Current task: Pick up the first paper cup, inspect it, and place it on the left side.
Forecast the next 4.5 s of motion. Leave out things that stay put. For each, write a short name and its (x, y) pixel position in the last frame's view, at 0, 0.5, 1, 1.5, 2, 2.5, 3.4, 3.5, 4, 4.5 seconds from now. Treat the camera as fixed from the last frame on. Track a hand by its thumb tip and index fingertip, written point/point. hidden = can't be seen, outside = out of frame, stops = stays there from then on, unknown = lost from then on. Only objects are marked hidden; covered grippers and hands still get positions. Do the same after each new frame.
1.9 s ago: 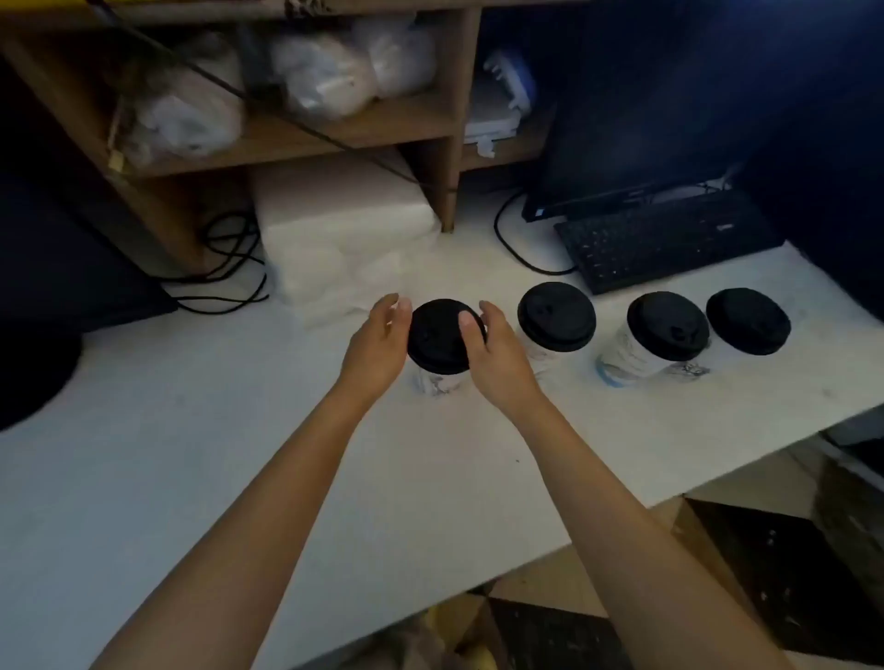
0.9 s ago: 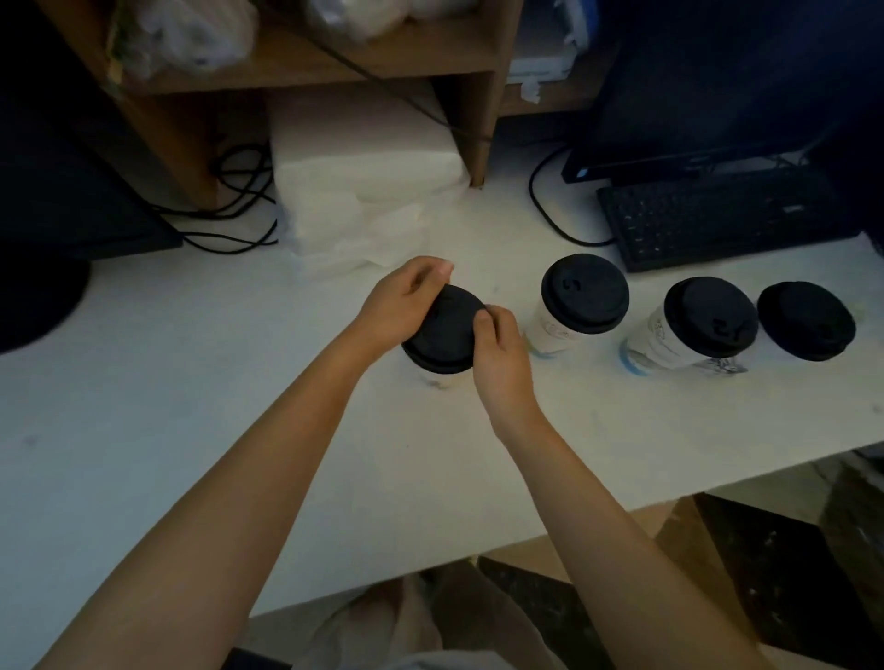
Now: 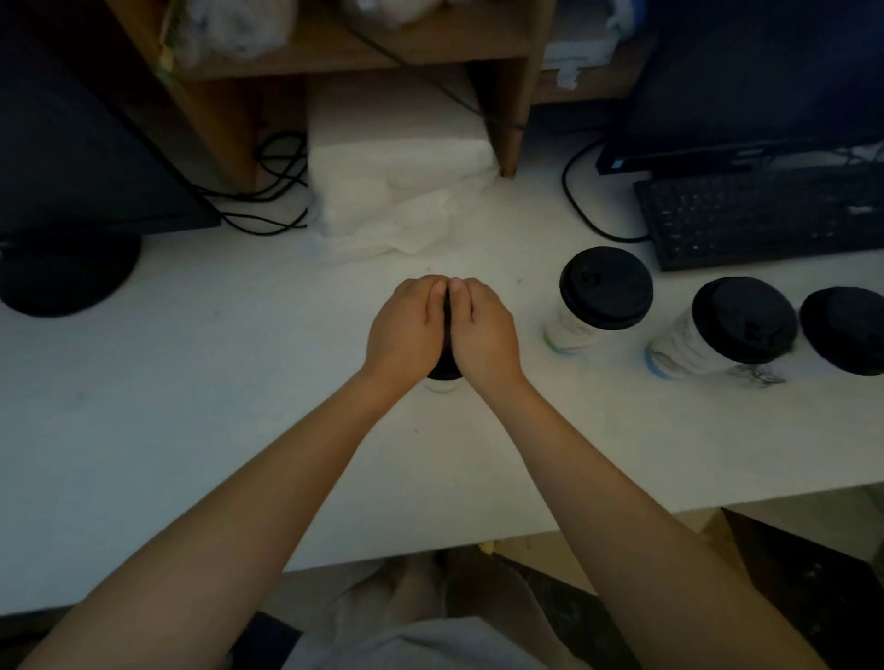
white paper cup with black lid: (446, 343) (450, 376) (448, 382) (455, 380) (439, 377) (434, 378) (441, 356) (442, 333) (414, 143) (270, 187)
left hand: (434, 280)/(450, 286) (487, 308)/(506, 294) (507, 312)/(499, 300) (522, 309)/(522, 287) (488, 316)/(463, 323) (477, 324)/(467, 304) (515, 295)/(506, 265) (535, 263)/(523, 228) unknown
right hand: (456, 281)/(442, 308) (481, 400)/(477, 340) (431, 416)/(439, 340) (423, 406)/(446, 344) (431, 416)/(455, 345) (414, 411)/(434, 341) (405, 384)/(438, 311) (402, 362)/(439, 281) (371, 243)/(440, 46) (350, 265)/(379, 46)

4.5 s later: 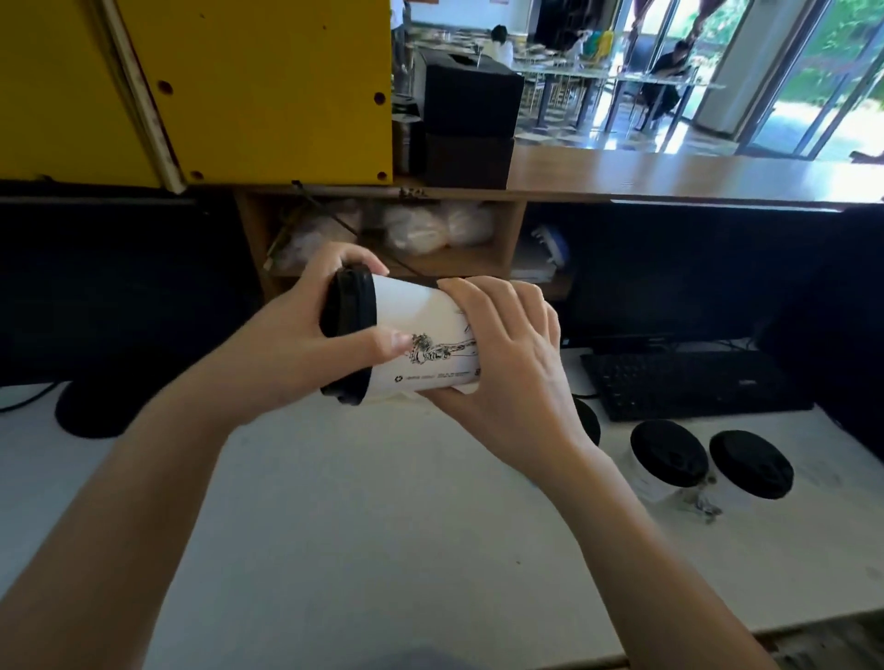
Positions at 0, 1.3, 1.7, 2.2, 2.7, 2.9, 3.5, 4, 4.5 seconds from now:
white paper cup with black lid: (414, 336) (436, 326) (442, 340) (440, 347) (454, 334) (459, 326) (441, 317) (439, 311) (437, 287)
left hand: (409, 342)/(396, 263) (322, 265)/(405, 282) (399, 351)/(390, 268) (425, 386)/(406, 255) (429, 380)/(405, 298) (436, 373)/(408, 287) (402, 360)/(383, 259) (400, 356)/(389, 253) (433, 351)/(401, 289)
right hand: (415, 380)/(443, 286) (492, 357)/(510, 281) (517, 329)/(505, 290) (502, 333)/(473, 331) (494, 324)/(484, 316) (499, 312)/(487, 307) (493, 296)/(474, 319) (482, 327)/(483, 288) (460, 260)/(474, 215)

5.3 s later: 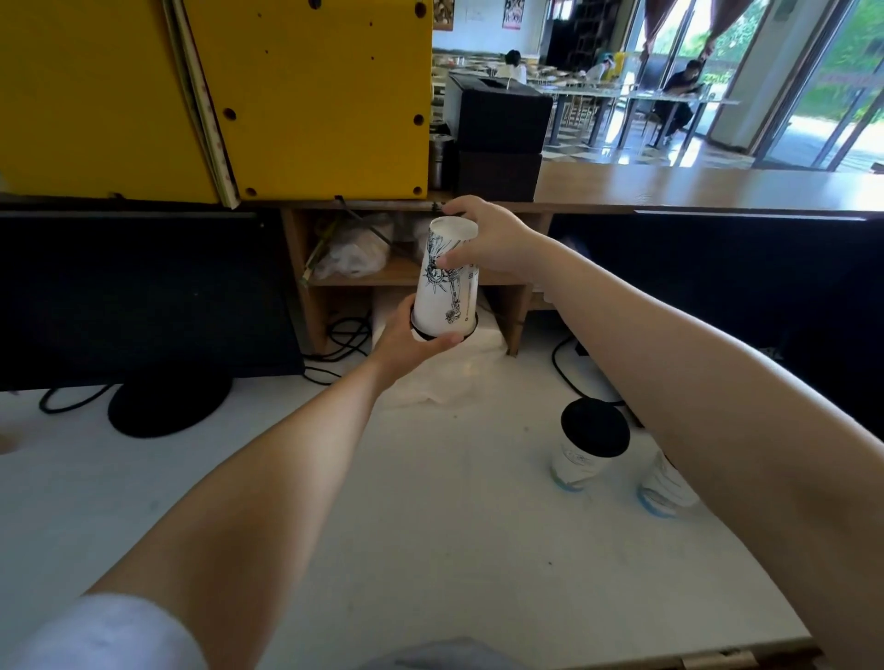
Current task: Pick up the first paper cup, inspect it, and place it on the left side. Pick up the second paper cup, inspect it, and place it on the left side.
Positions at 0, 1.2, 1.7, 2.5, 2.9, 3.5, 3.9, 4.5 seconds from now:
white paper cup with black lid: (447, 280) (455, 304) (450, 330) (435, 324) (435, 324) (392, 399) (377, 433) (377, 433)
left hand: (462, 336)/(431, 297) (417, 303)/(451, 307) (428, 323)/(432, 327) (463, 372)/(427, 343) (451, 377)/(422, 337) (407, 446)/(374, 403) (388, 475)/(356, 433) (365, 492)/(352, 469)
right hand: (437, 260)/(446, 207) (488, 319)/(499, 267) (470, 352)/(472, 312) (429, 346)/(443, 323) (431, 342)/(439, 311) (388, 431)/(405, 383) (376, 468)/(391, 414) (397, 472)/(406, 432)

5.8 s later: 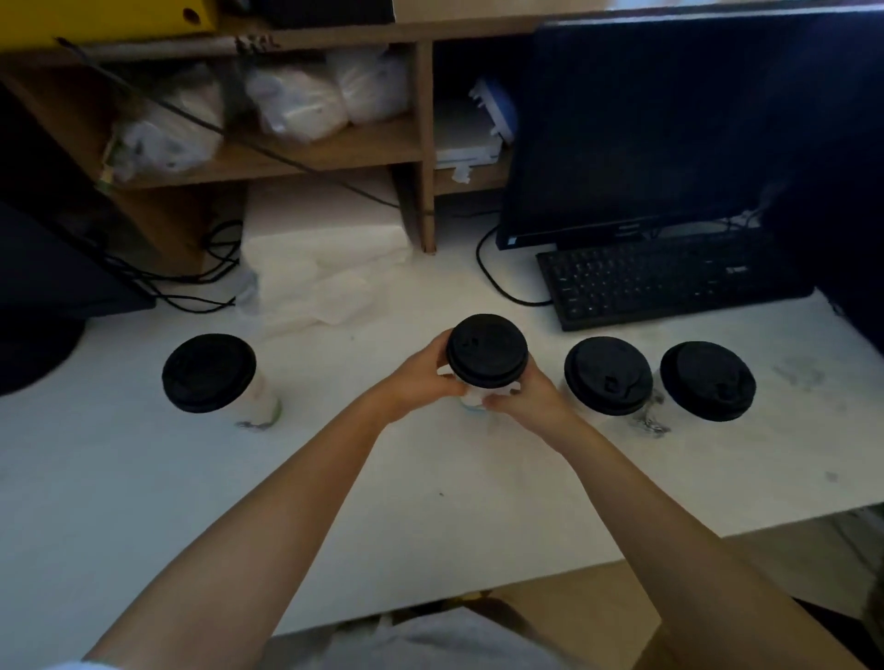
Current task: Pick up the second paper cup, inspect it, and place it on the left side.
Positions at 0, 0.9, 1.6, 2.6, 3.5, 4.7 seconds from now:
white paper cup with black lid: (485, 362) (494, 357) (467, 383) (447, 385) (457, 383) (458, 381)
left hand: (466, 391)/(472, 333) (466, 312)/(473, 309) (456, 297)/(453, 308) (480, 321)/(471, 319) (503, 338)/(502, 312) (495, 329)/(481, 310)
right hand: (479, 397)/(494, 347) (504, 318)/(496, 326) (483, 326)/(485, 323) (482, 375)/(469, 349) (424, 404)/(455, 349) (422, 406)/(452, 358)

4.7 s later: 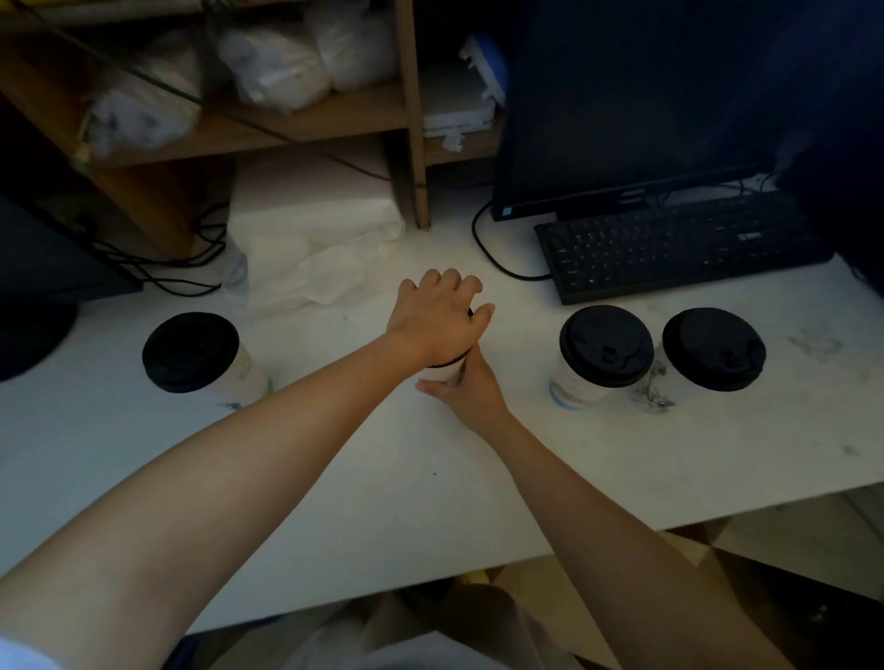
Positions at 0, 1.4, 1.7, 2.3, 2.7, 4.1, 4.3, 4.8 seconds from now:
white paper cup with black lid: (445, 354) (443, 192) (441, 203) (442, 201) (460, 195) (454, 218) (464, 181) (455, 76)
left hand: (487, 300)/(474, 282) (412, 231)/(371, 122) (404, 228)/(327, 71) (397, 187)/(377, 127) (435, 250)/(409, 96) (406, 244)/(387, 158) (441, 231)/(408, 163) (456, 173)/(419, 122)
right hand: (415, 384)/(446, 335) (539, 91)/(478, 198) (504, 137)/(495, 160) (525, 152)/(499, 150) (529, 138)/(495, 186) (508, 176)/(493, 162) (511, 138)/(500, 136) outside

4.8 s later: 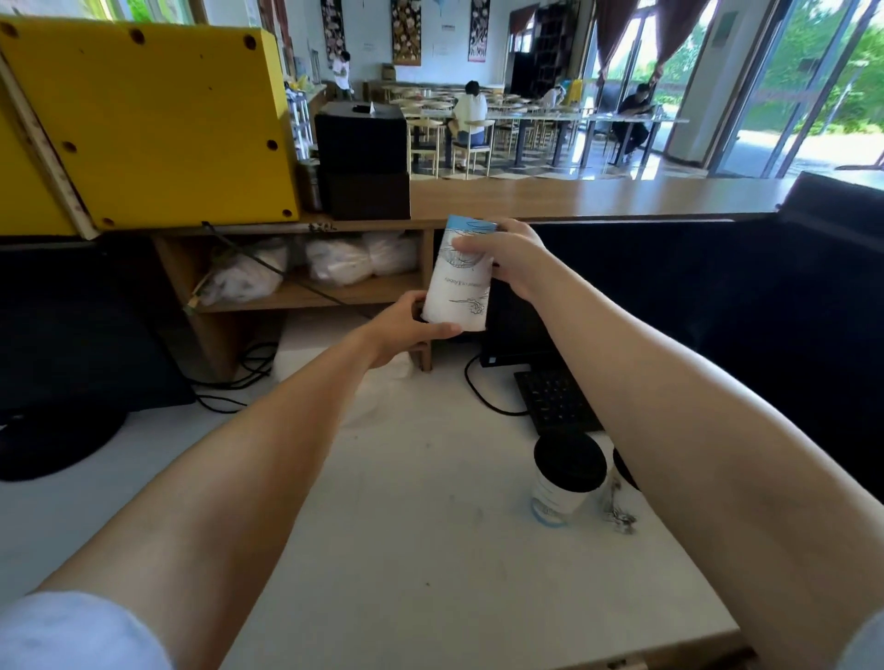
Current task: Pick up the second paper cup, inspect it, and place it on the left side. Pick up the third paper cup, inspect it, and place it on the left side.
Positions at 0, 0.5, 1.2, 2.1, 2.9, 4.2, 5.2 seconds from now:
white paper cup with black lid: (461, 278) (452, 266) (459, 250) (454, 224) (416, 235) (325, 433) (325, 439)
left hand: (460, 329)/(436, 299) (467, 326)/(436, 289) (469, 300)/(436, 319) (469, 220)/(454, 199) (420, 225)/(409, 207) (348, 443)/(313, 430) (497, 466)/(487, 469)
right hand: (450, 245)/(465, 233) (424, 250)/(450, 210) (438, 233)/(468, 191) (470, 242)/(475, 199) (422, 241)/(422, 202) (349, 460)/(333, 421) (548, 543)/(582, 526)

